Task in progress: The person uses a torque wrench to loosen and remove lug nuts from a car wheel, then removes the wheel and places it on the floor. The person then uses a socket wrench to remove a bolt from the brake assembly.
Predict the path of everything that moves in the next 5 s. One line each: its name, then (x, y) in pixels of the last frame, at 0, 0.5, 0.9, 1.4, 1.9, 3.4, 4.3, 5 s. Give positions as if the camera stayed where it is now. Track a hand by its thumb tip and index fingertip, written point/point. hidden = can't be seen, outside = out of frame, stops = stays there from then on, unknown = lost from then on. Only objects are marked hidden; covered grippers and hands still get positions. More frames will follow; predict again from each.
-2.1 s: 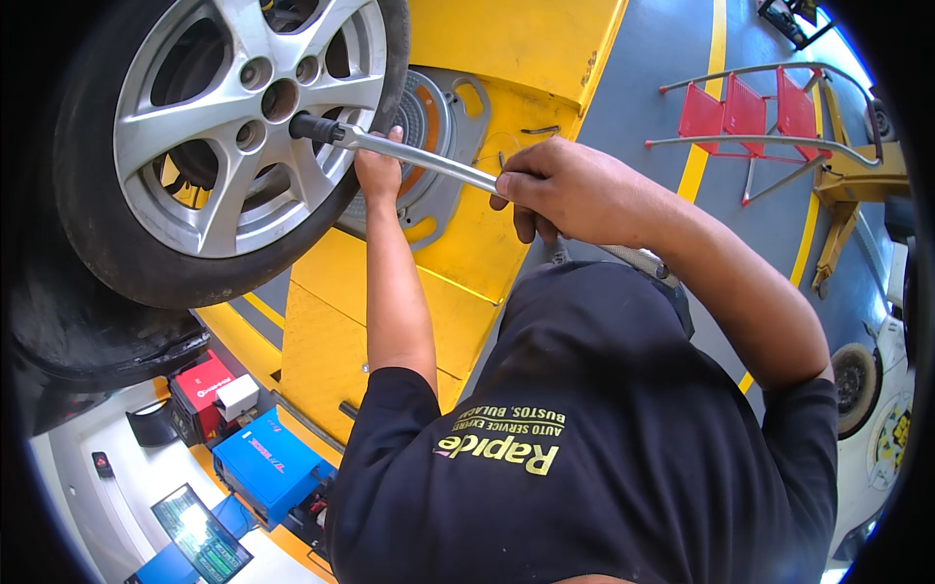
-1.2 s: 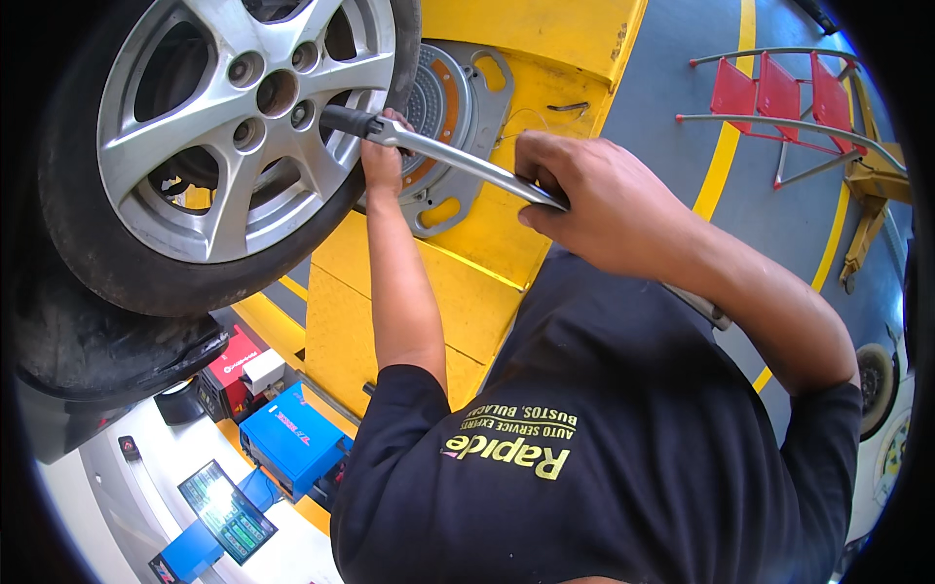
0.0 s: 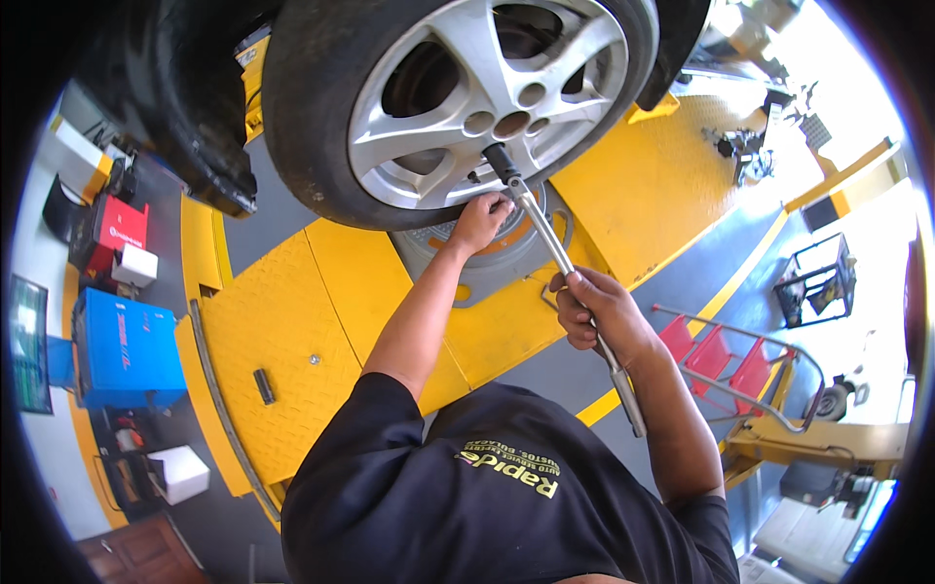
long chrome torque wrench with black socket: (558, 255) (556, 263) (554, 274) (557, 280) (555, 281) (558, 295) (563, 295) (581, 298)
left hand: (513, 204)/(512, 208) (476, 173)/(518, 168) (487, 182)/(520, 172) (534, 213)/(533, 191) (539, 201)/(533, 182) (536, 205)/(533, 186) stops
right hand: (569, 273)/(555, 295) (550, 292)/(565, 290) (609, 386)/(589, 400) (604, 393)/(614, 388) (602, 386)/(598, 402) (608, 388)/(583, 382) (609, 378)/(577, 398) (631, 376)/(589, 375)

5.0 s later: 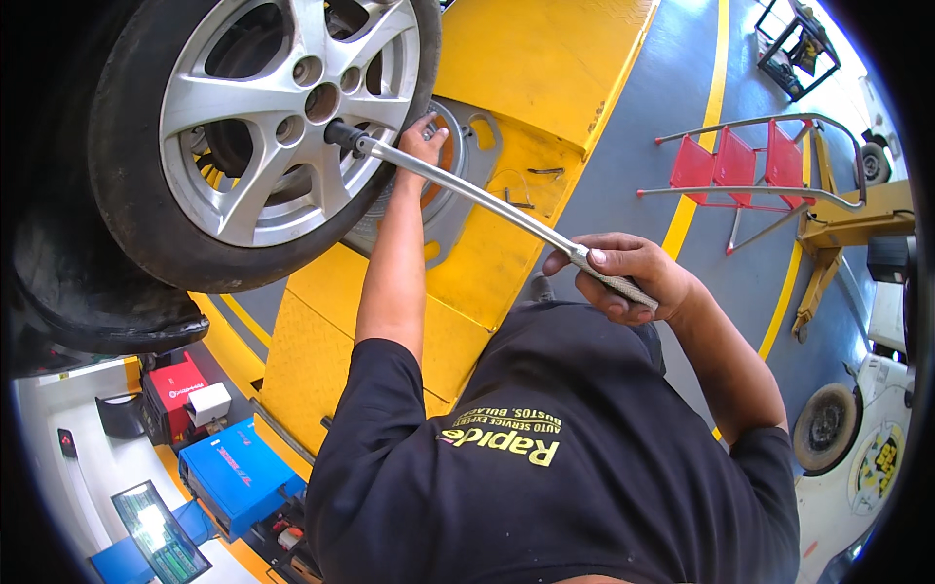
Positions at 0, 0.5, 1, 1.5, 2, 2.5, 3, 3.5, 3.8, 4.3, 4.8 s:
long chrome torque wrench with black socket: (485, 200) (477, 187) (475, 187) (472, 190) (467, 195) (467, 198) (464, 181) (463, 196) (476, 184) (473, 194) (476, 197)
left hand: (447, 130)/(435, 117) (446, 129)/(434, 114) (445, 129)/(433, 113) (446, 129)/(433, 112) (446, 129)/(434, 115) (447, 133)/(439, 119) (451, 140)/(451, 132) stops
right hand: (596, 249)/(554, 270) (585, 269)/(579, 238) (587, 271)/(599, 247) (581, 273)/(590, 251) (570, 280)/(578, 286) (568, 271)/(581, 264) (581, 270)/(596, 254) (578, 306)/(558, 289) (597, 269)/(593, 241) (589, 291)/(577, 259) (592, 268)/(584, 292)

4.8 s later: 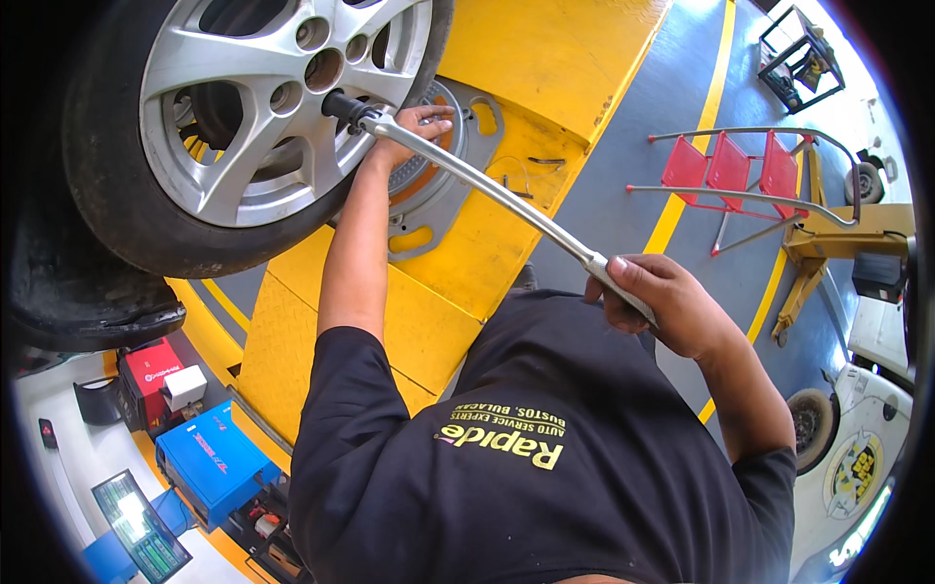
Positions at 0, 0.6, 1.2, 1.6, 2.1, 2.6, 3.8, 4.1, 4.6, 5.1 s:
long chrome torque wrench with black socket: (486, 184) (486, 189) (487, 187) (488, 174) (488, 176) (487, 184) (588, 147) (591, 88) (514, 230) (380, 334)
left hand: (450, 125)/(451, 116) (449, 124)/(450, 117) (450, 124)/(451, 117) (450, 126)/(450, 117) (450, 125)/(449, 117) (450, 125)/(451, 115) (452, 109)/(459, 124) (445, 104)/(458, 122) (410, 249)/(432, 269) (354, 380)/(347, 383)
right hand: (606, 267)/(593, 291) (606, 276)/(591, 289) (592, 279)/(594, 292) (593, 263)/(611, 244) (592, 282)/(602, 268) (593, 277)/(587, 294) (694, 242)/(689, 222) (744, 167)/(725, 139) (686, 185)/(661, 169) (470, 278)/(458, 270)

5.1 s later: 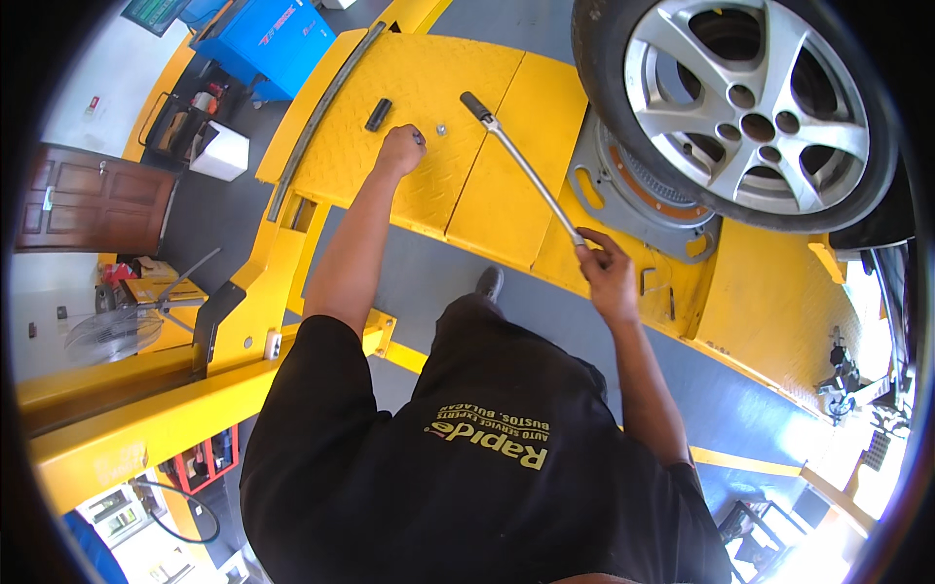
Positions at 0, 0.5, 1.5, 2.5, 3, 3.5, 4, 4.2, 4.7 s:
long chrome torque wrench with black socket: (529, 171) (477, 130) (452, 127) (431, 129) stops
silver alloy wheel with black tire: (745, 105) (745, 105) (745, 105) (745, 105) (755, 91) (748, 110) (797, 303) (773, 374) (725, 413)
handful of metal lug nuts: (418, 139) (423, 145) (417, 136) (404, 124) stops
left hand: (426, 149)/(420, 142) (425, 155)/(429, 137) (420, 136)/(418, 123) (461, 113)/(457, 104) (549, 57)/(577, 69) (561, 58)/(591, 71) (547, 201)/(585, 214) (589, 287)/(625, 298) (594, 336)/(614, 346)
right hand: (578, 250)/(578, 237) (505, 194)/(515, 184) (476, 204)/(489, 190) (615, 214)/(618, 203) (860, 164)/(836, 140) (827, 138)/(823, 137) (870, 372)/(857, 348) (828, 413)/(816, 395) (790, 435)/(779, 427)

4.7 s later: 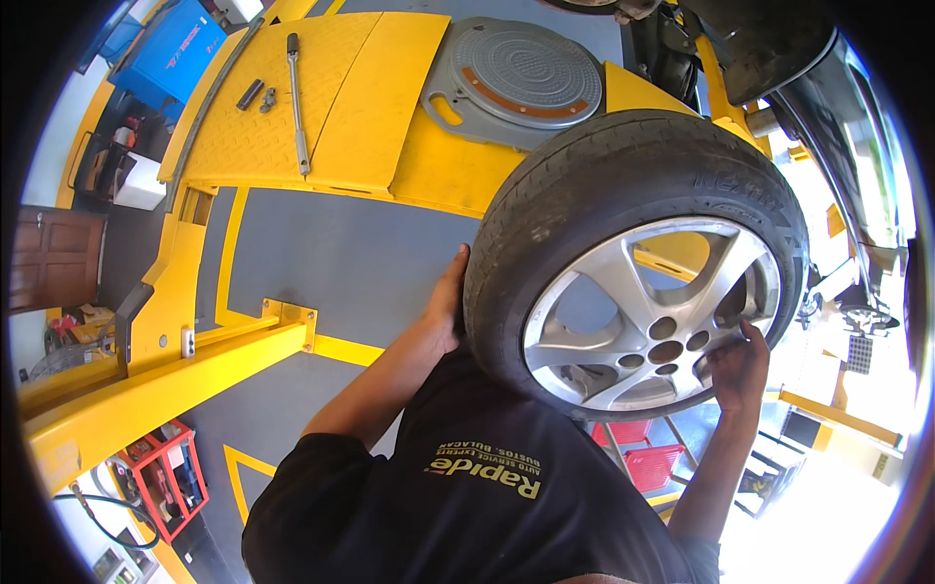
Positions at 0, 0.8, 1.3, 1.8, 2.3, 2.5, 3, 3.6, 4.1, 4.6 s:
silver alloy wheel with black tire: (650, 307) (668, 331) (701, 348) (614, 363) (511, 367) (502, 362) (504, 361) (513, 363) stops
left hand: (467, 248)/(500, 260) (523, 218)/(546, 222) (594, 238)/(606, 246) (529, 272)/(530, 266) (479, 305)/(479, 314) (468, 304)/(467, 316) (458, 304)/(457, 314) (476, 339)/(472, 337) (570, 434)/(613, 410) unknown
right hand: (746, 321)/(729, 317) (720, 372)/(712, 365) (736, 381)/(724, 377) (639, 391)/(625, 389) (532, 382)/(522, 386) (524, 372)/(518, 388) (532, 368)/(527, 388) (512, 381)/(515, 385) (657, 537)/(678, 517) unknown

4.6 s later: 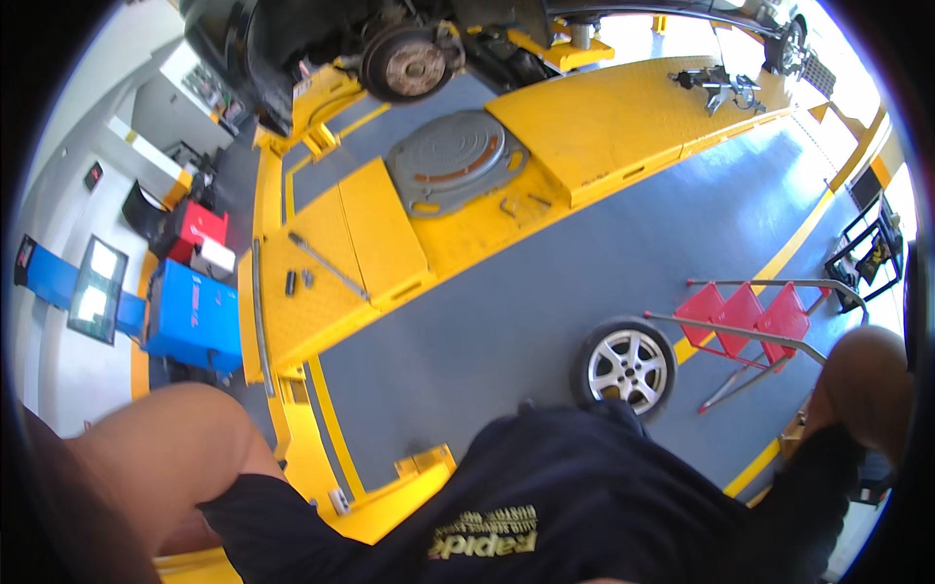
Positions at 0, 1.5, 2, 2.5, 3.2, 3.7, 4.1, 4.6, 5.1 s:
long chrome torque wrench with black socket: (330, 267) (330, 267) (345, 278) (424, 214) (355, 119) (316, 41) (347, 32) (334, 47) (385, 86)
left hand: (253, 117)/outside (405, 311)/(379, 314) (363, 333)/(361, 332) (382, 339)/(386, 333) (365, 115)/(354, 123) (361, 6)/(356, 25) outside outside (465, 40)/(444, 48)
right hand: (746, 235)/(719, 102) (519, 134)/(509, 130) (408, 210)/(392, 204) (458, 144)/(439, 133) (387, 51)/(377, 46) (398, 57)/(383, 54) (397, 59)/(382, 55) (393, 64)/(385, 62) (406, 56)/(390, 57)

